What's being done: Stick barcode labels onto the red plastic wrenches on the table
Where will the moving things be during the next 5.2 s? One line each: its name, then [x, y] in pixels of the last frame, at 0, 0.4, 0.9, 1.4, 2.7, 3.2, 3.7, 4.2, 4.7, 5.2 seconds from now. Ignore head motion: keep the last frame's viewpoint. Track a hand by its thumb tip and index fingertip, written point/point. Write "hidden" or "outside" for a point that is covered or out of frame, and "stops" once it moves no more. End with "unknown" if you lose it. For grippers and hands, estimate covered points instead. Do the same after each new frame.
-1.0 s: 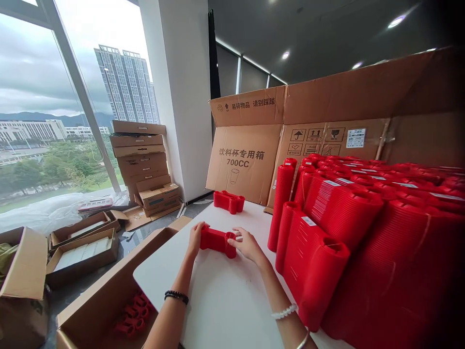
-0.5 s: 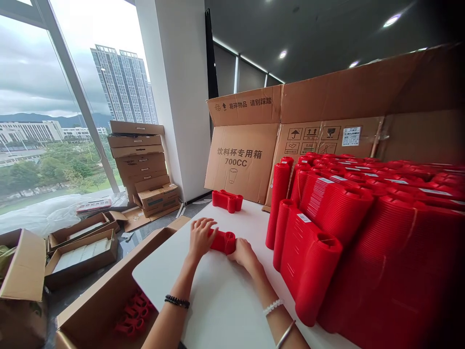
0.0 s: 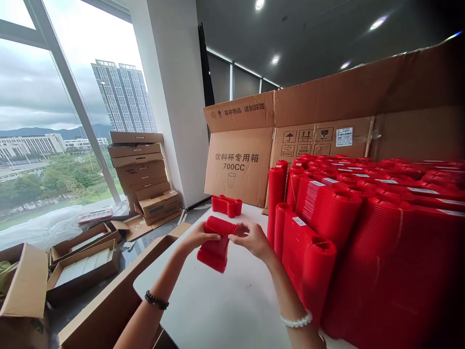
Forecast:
stack of red plastic wrenches: [217, 243] [250, 251] [280, 284] [268, 272] [271, 265] [273, 266] [271, 265] [271, 264] [273, 269] [274, 263]
left hand: [225, 236]/[222, 232] [252, 240]/[232, 206] [285, 260]/[275, 231] [284, 259]/[274, 232] [284, 258]/[277, 229] [291, 265]/[283, 230] [289, 255]/[283, 229] [287, 257]/[282, 232] [286, 260]/[285, 233] [287, 255]/[284, 228]
right hand: [229, 236]/[231, 232] [258, 233]/[259, 211] [277, 247]/[279, 225] [284, 249]/[281, 226] [281, 246]/[282, 227] [286, 245]/[282, 227] [280, 246]/[281, 226] [283, 246]/[283, 229] [287, 245]/[287, 232] [284, 243]/[284, 229]

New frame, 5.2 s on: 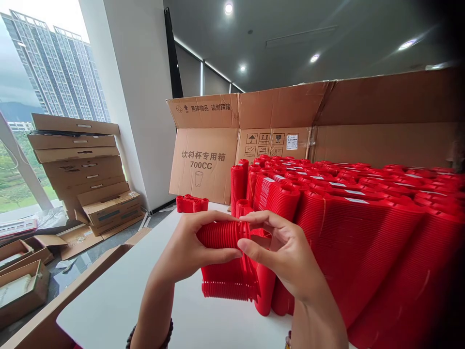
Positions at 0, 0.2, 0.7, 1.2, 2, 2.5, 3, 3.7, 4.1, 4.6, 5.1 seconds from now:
stack of red plastic wrenches: [228, 260] [226, 258] [231, 257] [227, 258] [231, 257] [232, 255] [216, 233] [210, 231] [210, 226] [221, 223] [220, 227]
left hand: [240, 249]/[239, 223] [240, 249]/[240, 223] [245, 246]/[242, 224] [242, 247]/[240, 220] [233, 227]/[235, 214] [237, 232]/[243, 212] [196, 194]/[194, 193] [187, 191]/[185, 188] [182, 187]/[181, 186] [187, 186]/[189, 188] [183, 193]/[187, 191]
right hand: [237, 239]/[239, 224] [235, 239]/[238, 221] [240, 236]/[242, 218] [231, 235]/[235, 216] [232, 222]/[224, 228] [229, 226]/[235, 238] [246, 233]/[243, 212] [246, 222]/[242, 223] [238, 225]/[235, 209] [254, 209]/[251, 208] [263, 210]/[254, 205]

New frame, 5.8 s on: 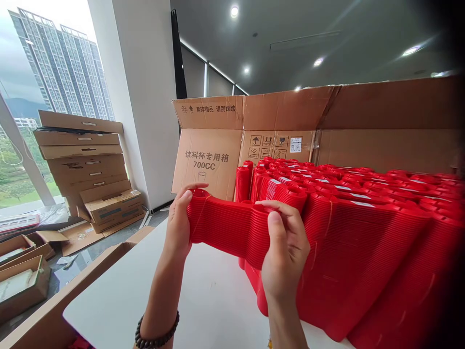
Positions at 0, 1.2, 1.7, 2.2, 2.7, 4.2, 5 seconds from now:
stack of red plastic wrenches: [229, 227] [224, 226] [172, 259] [171, 283] [171, 283] [175, 279] [176, 282]
left hand: [192, 188]/[205, 186] [179, 186]/[200, 185] [152, 247]/[161, 239] [152, 283]/[156, 266] [147, 290]/[155, 277] [154, 282]/[158, 270] [148, 272]/[158, 271]
right hand: [274, 211]/[261, 207] [255, 210]/[254, 209] [191, 239]/[191, 242] [194, 257]/[190, 266] [192, 259]/[189, 269] [189, 248]/[195, 260] [194, 250]/[201, 261]

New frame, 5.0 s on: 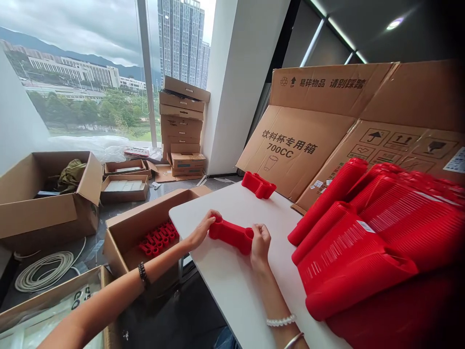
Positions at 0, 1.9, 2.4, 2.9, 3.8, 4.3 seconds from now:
stack of red plastic wrenches: [232, 235] [235, 234] [229, 239] [232, 254] [235, 258] [234, 260]
left hand: [216, 216]/[221, 219] [228, 219]/[224, 220] [218, 239]/[223, 226] [209, 251]/[235, 234] [219, 259]/[224, 231] [214, 261]/[216, 248]
right hand: [252, 220]/[254, 232] [248, 226]/[250, 232] [242, 244]/[247, 240] [241, 277]/[250, 241] [247, 277]/[255, 250] [247, 285]/[245, 270]

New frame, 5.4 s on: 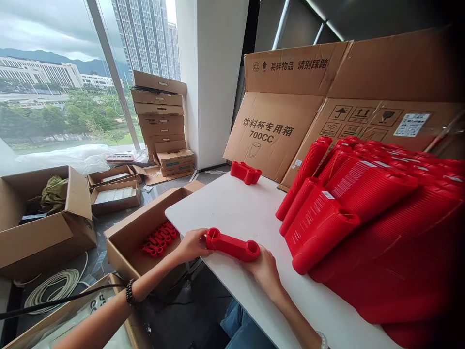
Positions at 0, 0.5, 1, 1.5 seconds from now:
stack of red plastic wrenches: [232, 246] [231, 246] [231, 243] [236, 235]
left hand: [211, 250]/[215, 238] [212, 252]/[214, 241] [217, 251]/[219, 238] [224, 226]/[224, 210]
right hand: [245, 260]/[245, 254] [242, 260]/[245, 253] [236, 254]/[233, 235] [224, 237]/[226, 230]

